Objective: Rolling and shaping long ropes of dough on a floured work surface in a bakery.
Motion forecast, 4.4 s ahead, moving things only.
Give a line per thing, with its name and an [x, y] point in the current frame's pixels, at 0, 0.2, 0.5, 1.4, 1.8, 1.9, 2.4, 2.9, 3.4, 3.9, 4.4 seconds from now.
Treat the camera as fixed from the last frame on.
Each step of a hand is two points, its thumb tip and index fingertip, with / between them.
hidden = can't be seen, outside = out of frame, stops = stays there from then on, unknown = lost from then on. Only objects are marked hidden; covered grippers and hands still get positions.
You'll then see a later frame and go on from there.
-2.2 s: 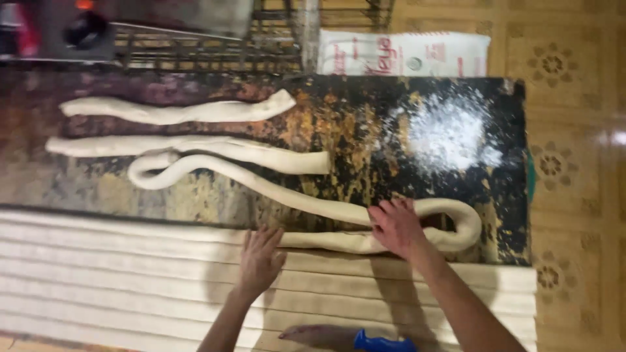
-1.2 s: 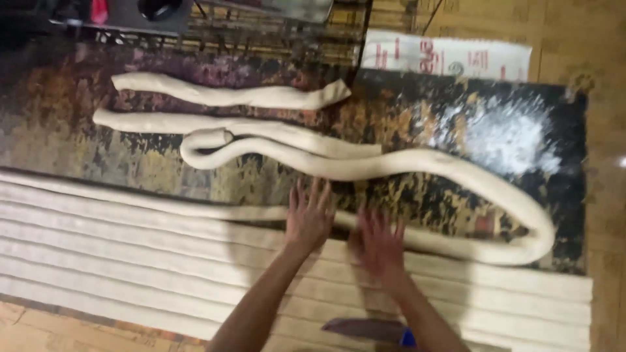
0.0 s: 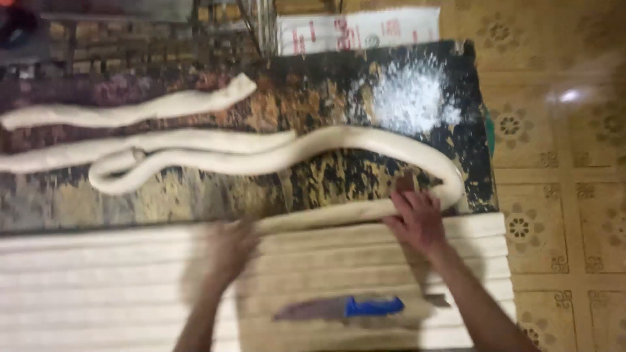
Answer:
long looped dough rope: [333, 137] [343, 137] [336, 135] [340, 136] [352, 144] [355, 144] [367, 165] [361, 158] [352, 157] [376, 154] [391, 149]
left hand: [256, 239]/[255, 218] [298, 236]/[302, 218] [316, 223]/[312, 194] [292, 232]/[289, 204] [294, 244]/[292, 228] [339, 226]/[328, 207] [388, 216]/[377, 200] [400, 233]/[396, 204] [378, 221]/[370, 194] [378, 220]/[369, 192] [424, 211]/[422, 182]
right hand: [380, 220]/[383, 195] [432, 217]/[426, 201] [374, 216]/[373, 194] [312, 220]/[309, 193] [420, 183]/[439, 157] [431, 182]/[442, 163] [494, 202]/[503, 184] [450, 224]/[446, 198] [389, 218]/[389, 191] [391, 211]/[395, 183] [455, 203]/[450, 180]

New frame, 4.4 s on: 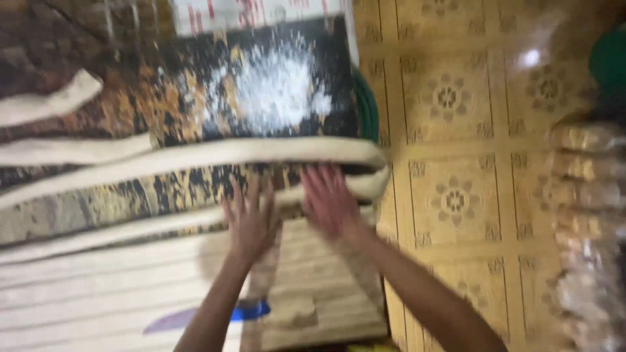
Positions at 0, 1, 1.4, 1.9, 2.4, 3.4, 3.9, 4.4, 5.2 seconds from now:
long looped dough rope: [230, 152] [243, 155] [253, 163] [240, 154] [239, 159] [238, 158] [233, 156] [232, 161] [242, 161]
left hand: [276, 212]/[271, 183] [357, 220]/[348, 201] [329, 248]/[337, 218] [309, 232]/[307, 205] [273, 220]/[267, 191] [311, 243]/[313, 216] [267, 242]/[265, 212] [191, 248]/[184, 227] [357, 217]/[360, 202]
right hand: [306, 202]/[301, 178] [376, 218]/[372, 193] [378, 216]/[379, 190] [331, 224]/[326, 197] [281, 213]/[286, 184] [343, 228]/[337, 205] [317, 214]/[310, 207] [246, 239]/[245, 240] [375, 215]/[369, 198]

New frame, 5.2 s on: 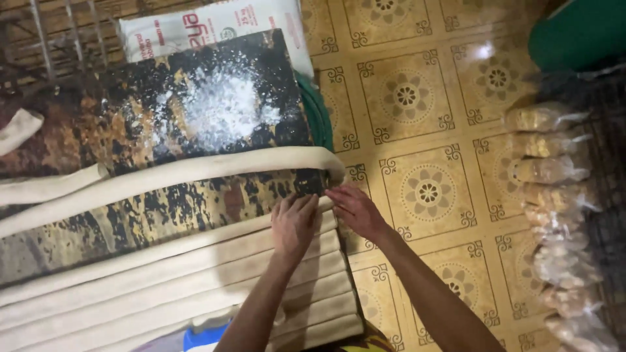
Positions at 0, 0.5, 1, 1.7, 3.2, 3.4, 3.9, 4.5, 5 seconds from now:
long looped dough rope: [191, 170] [171, 169] [169, 182] [131, 183] [87, 200] [90, 191] [47, 214] [20, 215] outside
left hand: [317, 211]/[317, 196] [317, 235]/[305, 202] [308, 248]/[288, 215] [264, 258]/[244, 222] [142, 285]/[115, 253] [143, 284]/[127, 253] [70, 317]/[56, 282] [32, 322]/[5, 284] outside
right hand: [334, 207]/[327, 191] [288, 171]/[286, 139] [281, 183]/[278, 153] [228, 194]/[228, 163] [120, 226]/[112, 199] [98, 233]/[85, 207] [53, 249]/[41, 221] outside outside

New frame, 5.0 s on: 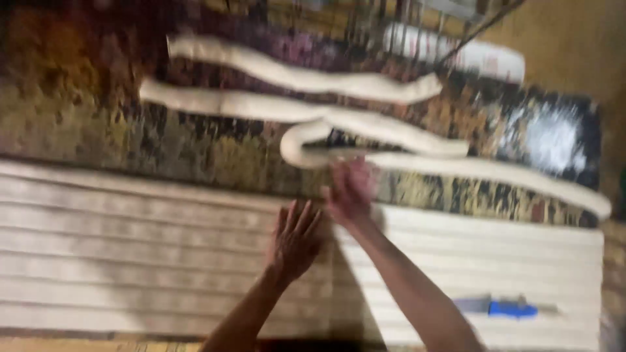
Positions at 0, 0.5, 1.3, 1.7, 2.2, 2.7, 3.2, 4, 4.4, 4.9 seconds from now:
long looped dough rope: [440, 165] [438, 180] [433, 174] [427, 174] [412, 177] [376, 170] [338, 174] [267, 157] [237, 148] [197, 136]
left hand: [321, 253]/[320, 219] [297, 260]/[292, 217] [214, 240]/[211, 205] [172, 237]/[173, 199] [138, 225]/[125, 183] [86, 217]/[77, 176] [12, 217]/[17, 171] outside outside outside
right hand: [331, 191]/[344, 162] [291, 187]/[301, 159] [225, 175]/[229, 148] [192, 171]/[207, 145] [129, 155]/[149, 132] [76, 147]/[98, 124] [31, 142]/[55, 120] outside outside outside

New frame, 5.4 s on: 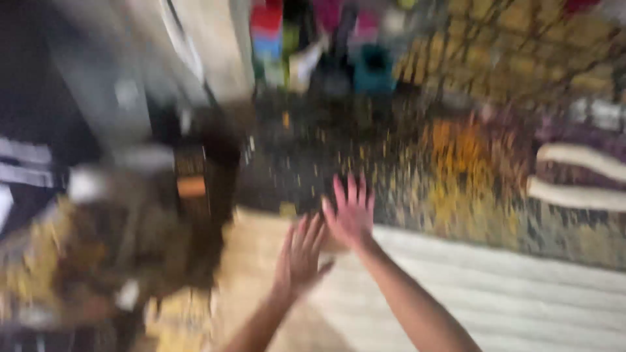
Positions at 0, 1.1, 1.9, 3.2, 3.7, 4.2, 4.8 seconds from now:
left hand: [327, 254]/[323, 218] [258, 248]/[245, 203] [248, 267]/[235, 230] unknown
right hand: [322, 195]/[332, 171] [251, 176]/[261, 151] [226, 169]/[241, 148] unknown

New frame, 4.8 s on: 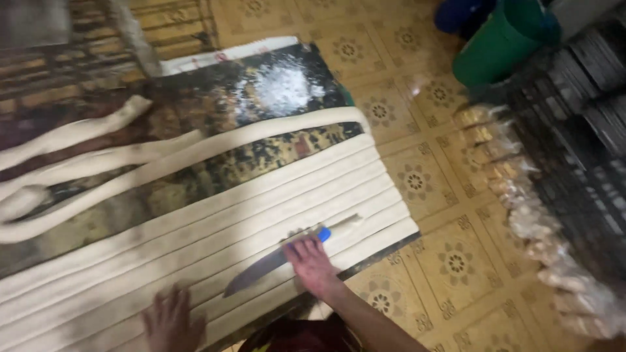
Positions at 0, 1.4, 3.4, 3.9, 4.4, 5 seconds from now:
long looped dough rope: [181, 159] [181, 159] [198, 143] outside outside outside
medium-length thick dough rope: [68, 168] [68, 168] [68, 168] [68, 168] [85, 178] [118, 202]
blue-handled knife: [281, 257] [407, 167] hidden hidden hidden hidden
left hand: [202, 318]/[183, 288] [378, 146]/[369, 130] [88, 232]/[100, 217] outside outside outside
right hand: [302, 271]/[281, 246] [419, 170]/[410, 159] unknown

